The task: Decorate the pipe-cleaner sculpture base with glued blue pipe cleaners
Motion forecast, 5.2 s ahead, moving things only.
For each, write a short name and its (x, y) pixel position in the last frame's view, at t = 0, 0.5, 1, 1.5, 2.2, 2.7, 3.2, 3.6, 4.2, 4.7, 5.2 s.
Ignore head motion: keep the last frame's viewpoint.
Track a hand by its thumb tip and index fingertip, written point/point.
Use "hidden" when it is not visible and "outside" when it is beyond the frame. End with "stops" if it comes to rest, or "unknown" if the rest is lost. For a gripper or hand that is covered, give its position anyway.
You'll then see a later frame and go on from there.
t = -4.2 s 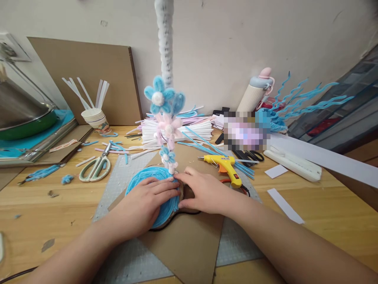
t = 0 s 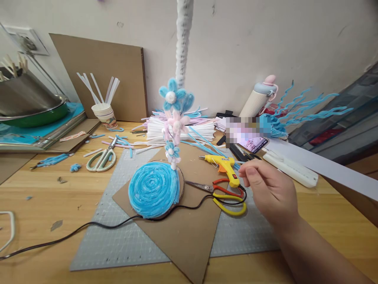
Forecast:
right hand: (247, 169)/(240, 177) (258, 150)/(256, 159) (257, 157)/(254, 156) (215, 179)/(210, 183) (169, 205)/(160, 188) (177, 204)/(165, 198) (165, 221)/(156, 211) (165, 218)/(156, 209) (171, 217)/(166, 215) (170, 228)/(162, 231) (186, 219)/(178, 195)

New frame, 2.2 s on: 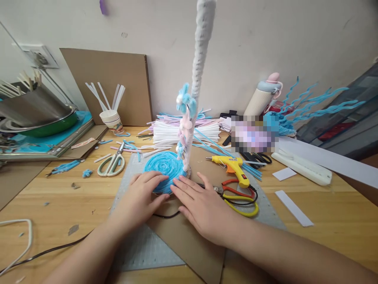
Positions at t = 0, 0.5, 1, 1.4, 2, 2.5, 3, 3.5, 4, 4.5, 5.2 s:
left hand: (166, 193)/(168, 180) (165, 197)/(169, 183) (161, 197)/(169, 183) (162, 199)/(170, 182) (165, 200)/(174, 185) (162, 203)/(174, 185) (178, 206)/(178, 196) (168, 212)/(172, 212) (163, 197)/(162, 211) (175, 207)/(177, 211) (170, 206)/(175, 208)
right hand: (181, 206)/(171, 191) (189, 206)/(176, 200) (178, 223)/(168, 214) (178, 220)/(168, 212) (184, 218)/(178, 217) (185, 229)/(176, 233) (201, 220)/(190, 197) (210, 232)/(190, 207) (231, 244)/(200, 211) (229, 248)/(202, 213) (223, 255)/(197, 215)

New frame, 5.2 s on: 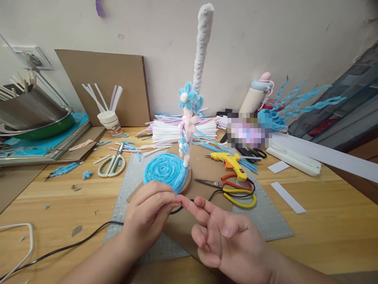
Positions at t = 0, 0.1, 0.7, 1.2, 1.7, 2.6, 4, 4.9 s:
white paper strip: (288, 197) (288, 197) (288, 197) (287, 198) (202, 195) (190, 182) (197, 198) (201, 228)
left hand: (174, 199)/(180, 201) (173, 198)/(179, 201) (176, 200)/(171, 212) (174, 196)/(167, 205) (176, 195)/(174, 189) (172, 192)/(174, 190) stops
right hand: (227, 240)/(201, 206) (226, 243)/(200, 207) (268, 170)/(273, 174) (272, 188)/(278, 190) (207, 178)/(213, 179) (189, 185)/(189, 185) (197, 194)/(198, 197) (191, 209)/(177, 194)

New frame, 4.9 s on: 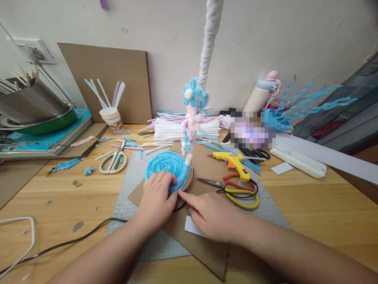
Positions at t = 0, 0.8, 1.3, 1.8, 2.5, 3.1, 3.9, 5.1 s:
pipe-cleaner flower sculpture with round blue base: (193, 121) (193, 121) (193, 121) (192, 121) (190, 121) (189, 123) (182, 126) (160, 129)
left hand: (173, 190)/(175, 188) (173, 191)/(175, 188) (172, 191)/(176, 188) (162, 197)/(175, 188) (163, 197)/(176, 188) (155, 181)/(164, 177) (190, 184)/(174, 158) (192, 203)/(193, 202)
right hand: (193, 208)/(178, 192) (201, 175)/(202, 178) (193, 181)/(196, 178) (181, 190)/(187, 180) (177, 192)/(187, 177) (228, 194)/(231, 202) (267, 144)/(271, 155) (244, 151)/(255, 161)

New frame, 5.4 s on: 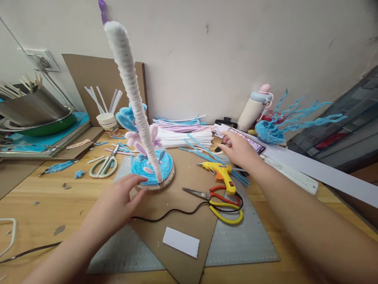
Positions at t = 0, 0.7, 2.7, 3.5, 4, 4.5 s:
pipe-cleaner flower sculpture with round blue base: (146, 140) (146, 140) (143, 157) stops
yellow hot glue gun: (221, 172) (221, 172) (241, 155) (242, 160) (209, 173) (198, 168)
long blue pipe cleaner: hidden hidden (199, 249) hidden hidden (84, 161)
left hand: (147, 188)/(148, 184) (159, 163)/(160, 154) (147, 220)/(159, 214) unknown

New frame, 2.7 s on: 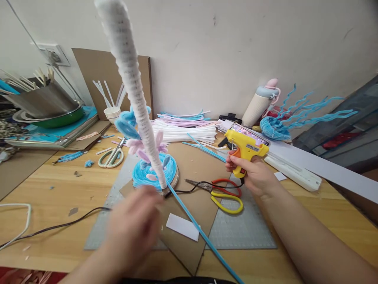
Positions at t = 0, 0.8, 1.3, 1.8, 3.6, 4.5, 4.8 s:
pipe-cleaner flower sculpture with round blue base: (150, 147) (150, 147) (150, 147) (150, 147) (162, 146) stops
yellow hot glue gun: (243, 147) (245, 153) (212, 164) (201, 160) (196, 159) (196, 166) (196, 164)
long blue pipe cleaner: (200, 230) hidden hidden (94, 149) hidden hidden hidden
right hand: (230, 156)/(230, 154) (236, 154)/(233, 157) (206, 173)/(210, 176) (196, 168)/(201, 172) (192, 162)/(194, 163) (193, 172)/(193, 172) (193, 169)/(192, 170)

